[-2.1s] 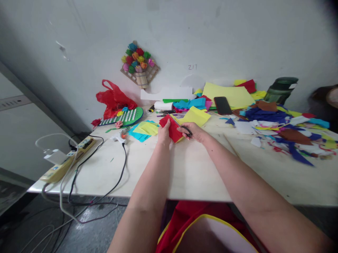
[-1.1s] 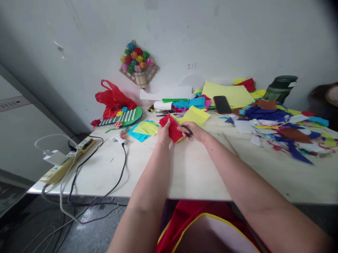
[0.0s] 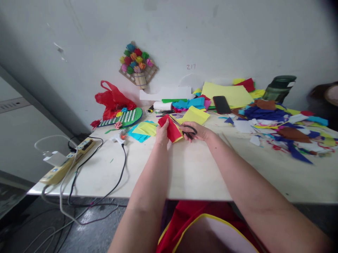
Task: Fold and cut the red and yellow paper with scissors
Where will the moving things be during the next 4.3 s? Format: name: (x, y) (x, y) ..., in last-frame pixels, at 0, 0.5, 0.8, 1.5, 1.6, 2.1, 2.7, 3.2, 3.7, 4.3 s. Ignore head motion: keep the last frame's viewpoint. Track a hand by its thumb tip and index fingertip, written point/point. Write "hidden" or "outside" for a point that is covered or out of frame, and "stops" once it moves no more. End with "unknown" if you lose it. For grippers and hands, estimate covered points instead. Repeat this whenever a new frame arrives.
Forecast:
right hand: (192, 130)/(195, 133) (195, 129)/(197, 134) (194, 129)/(195, 134) (203, 129)/(200, 133) (201, 130)/(200, 134) (195, 130)/(198, 134) (192, 129)/(196, 134) (191, 129)/(196, 134) stops

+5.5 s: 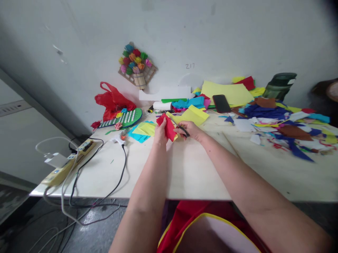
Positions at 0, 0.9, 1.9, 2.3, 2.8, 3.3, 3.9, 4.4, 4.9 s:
right hand: (187, 133)/(190, 132) (194, 131)/(200, 134) (189, 136)/(194, 132) (189, 137)/(193, 132) (188, 135)/(192, 130) stops

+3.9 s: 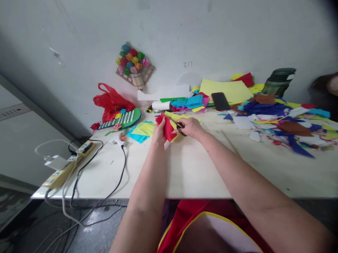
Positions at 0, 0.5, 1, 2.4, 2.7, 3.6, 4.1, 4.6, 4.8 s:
black-handled scissors: (177, 124) (177, 124) (177, 125) (176, 125) (176, 125) (184, 118) (192, 128) hidden hidden
left hand: (178, 120)/(179, 119) (178, 120)/(179, 119) (179, 120)/(180, 119) (180, 120)/(181, 120) (180, 121)/(182, 120) (171, 122)/(173, 121) (171, 122)/(173, 123) stops
right hand: (188, 131)/(190, 127) (188, 131)/(189, 128) (187, 133)/(189, 128) (186, 133)/(189, 129) (187, 132)/(189, 129) (192, 123)/(194, 123) (206, 130)/(209, 128) (188, 133)/(185, 121) (189, 138)/(183, 124)

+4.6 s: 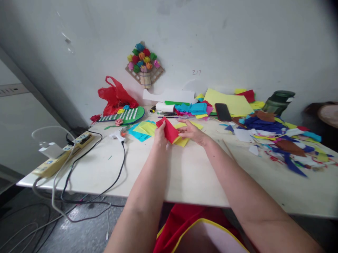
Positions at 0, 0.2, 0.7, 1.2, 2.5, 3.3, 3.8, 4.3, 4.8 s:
red paper square: (168, 130) (170, 131) (174, 132) (179, 127) (185, 124) (189, 125) (192, 116) (201, 122) (197, 122)
yellow paper square: (176, 139) (177, 140) (179, 140) (180, 136) (179, 131) (151, 126) stops
yellow paper sheet: (182, 139) (182, 139) (182, 139) (182, 139) (182, 139) (182, 139) (182, 139) (185, 131) (185, 130)
left hand: (178, 123)/(178, 125) (178, 123)/(179, 125) (183, 124)/(184, 125) (186, 128)/(186, 127) (191, 131)/(192, 130) (163, 132)/(156, 129) (183, 127)/(178, 126) (185, 138)/(185, 134) (182, 133)/(184, 132)
right hand: (193, 136)/(190, 124) (193, 141)/(188, 127) (195, 134)/(190, 131) (205, 131)/(199, 125) (206, 126)/(202, 121) (207, 128)/(203, 122) (207, 128)/(206, 115) (218, 123)/(216, 121) (206, 136)/(211, 123)

